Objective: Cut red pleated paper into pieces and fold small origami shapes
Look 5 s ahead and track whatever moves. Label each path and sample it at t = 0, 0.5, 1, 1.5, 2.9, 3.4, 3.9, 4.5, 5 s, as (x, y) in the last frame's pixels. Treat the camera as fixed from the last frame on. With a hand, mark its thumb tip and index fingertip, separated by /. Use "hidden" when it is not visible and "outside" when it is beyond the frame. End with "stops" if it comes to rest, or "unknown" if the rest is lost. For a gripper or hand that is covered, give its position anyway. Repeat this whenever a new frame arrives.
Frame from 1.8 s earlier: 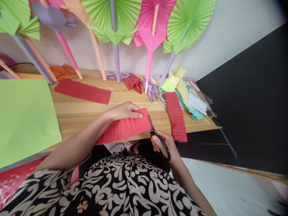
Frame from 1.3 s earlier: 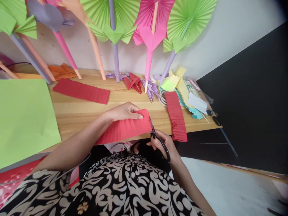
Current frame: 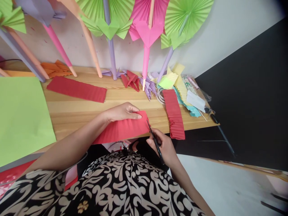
black-handled scissors: (155, 141) (153, 138) (153, 137) (155, 138) (154, 138) (154, 137) (163, 141) (173, 160) (158, 171)
red pleated paper strip: (123, 129) (123, 130) (124, 130) (124, 130) (124, 132) (124, 132) (121, 124) (115, 125) (115, 125)
left hand: (144, 120)/(136, 122) (144, 119)/(139, 122) (144, 120)/(143, 123) (145, 120)/(140, 124) (144, 123)/(141, 127) (144, 124)/(141, 127) (142, 112)/(136, 115) (163, 147)/(166, 141) (148, 158)/(143, 156)
right hand: (145, 140)/(145, 129) (144, 135)/(145, 125) (143, 135)/(144, 127) (145, 135)/(142, 126) (145, 135)/(143, 135) (145, 134)/(142, 134) (163, 143)/(151, 135) (193, 155)/(157, 154) (173, 166)/(142, 167)

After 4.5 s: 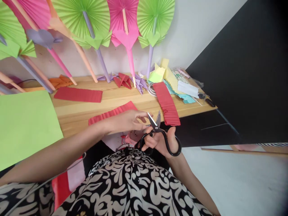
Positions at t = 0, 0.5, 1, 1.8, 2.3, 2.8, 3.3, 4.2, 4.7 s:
black-handled scissors: (159, 134) (147, 148) (145, 143) (150, 108) stops
red pleated paper strip: (112, 114) (112, 114) (112, 114) (112, 114) (112, 114) (109, 125) (94, 98) (111, 115) (112, 115)
left hand: (149, 126)/(154, 122) (140, 139)/(138, 141) (117, 144)/(121, 138) (121, 130)/(120, 123) (115, 136)/(112, 124) (101, 137)/(100, 127) (94, 106)/(98, 104) (101, 116)/(107, 109) (120, 118)/(122, 109)
right hand: (174, 126)/(146, 133) (159, 140)/(135, 147) (145, 144)/(137, 138) (152, 111)/(153, 104) (122, 133)/(118, 121) (135, 128)/(131, 128) (132, 107)/(125, 102) (136, 123)/(129, 120) (126, 129)/(126, 118)

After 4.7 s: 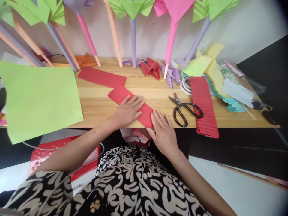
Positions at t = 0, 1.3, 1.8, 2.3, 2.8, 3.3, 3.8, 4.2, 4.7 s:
red pleated paper strip: (132, 106) (132, 106) (132, 106) (136, 105) (140, 103) (159, 95) (153, 107) (147, 99) (136, 88)
left hand: (141, 112)/(145, 102) (145, 127)/(151, 123) (151, 125)/(153, 123) (146, 117)/(146, 121) (146, 108)/(143, 112) unknown
right hand: (147, 127)/(149, 114) (167, 127)/(162, 119) (153, 124)/(152, 126) (160, 122)/(157, 123) (165, 116)/(164, 120) (199, 71)/(190, 78) (181, 73)/(178, 82) (166, 94)/(167, 100) (159, 105)/(161, 109)

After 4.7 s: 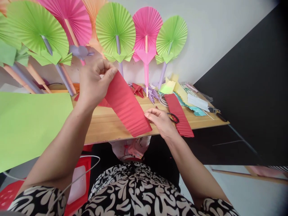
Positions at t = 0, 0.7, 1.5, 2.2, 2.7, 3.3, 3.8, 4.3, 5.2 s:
black-handled scissors: (171, 118) (171, 118) (171, 118) (171, 118) (162, 118) (158, 153) (159, 160) (166, 152) (166, 149)
red pleated paper strip: (126, 104) (123, 113) (122, 122) stops
left hand: (117, 69)/(112, 73) (108, 86)/(107, 88) (112, 99)/(110, 101) (149, 173)/(160, 164) (128, 165)/(136, 167) (145, 149)/(146, 145) (140, 152)/(140, 157) (131, 154)/(132, 150) (150, 141)/(148, 146)
right hand: (144, 114)/(146, 117) (144, 126)/(145, 128) (142, 150)/(135, 149) (162, 151)/(149, 137) (166, 124)/(165, 117) (162, 155)/(155, 144) (164, 163)/(155, 151) (163, 163)/(152, 149) (166, 161)/(152, 157)

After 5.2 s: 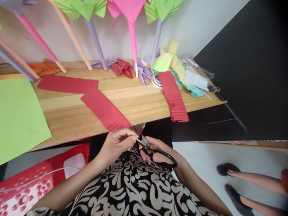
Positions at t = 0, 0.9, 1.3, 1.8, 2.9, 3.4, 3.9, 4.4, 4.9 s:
black-handled scissors: (153, 152) (140, 102) stops
red pleated paper strip: (106, 111) (106, 111) (106, 111) (106, 111) (106, 111) (106, 111) (106, 111) (106, 111) (114, 106)
notched red pleated paper sheet: (173, 97) (173, 95) (159, 91) (128, 95) (142, 112) (141, 121) (127, 101) (47, 91) (44, 93)
left hand: (138, 135)/(136, 139) (128, 130)/(133, 131) (150, 109)/(146, 94) (145, 104)/(144, 96) (137, 125)/(132, 96) (120, 107)/(123, 111) (110, 99)/(114, 101) (36, 105)/(44, 101) (36, 107)/(43, 103)
right hand: (156, 159)/(141, 150) (177, 118)/(174, 108) (178, 108)/(169, 103) (153, 125)/(147, 102) (146, 99)/(142, 89) (150, 97)/(152, 96) (144, 106)/(142, 91) (141, 115)/(137, 109) (132, 110)/(119, 110)

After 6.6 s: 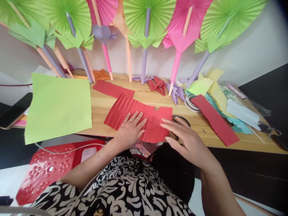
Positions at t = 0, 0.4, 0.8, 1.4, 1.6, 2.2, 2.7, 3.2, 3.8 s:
black-handled scissors: (177, 122) (177, 122) (177, 122) (176, 124) (195, 125) (195, 126) (195, 126) (195, 126) hidden
red pleated paper strip: (113, 91) (113, 91) (113, 91) (113, 91) (113, 91) (113, 91) (113, 88) (124, 71) (142, 80)

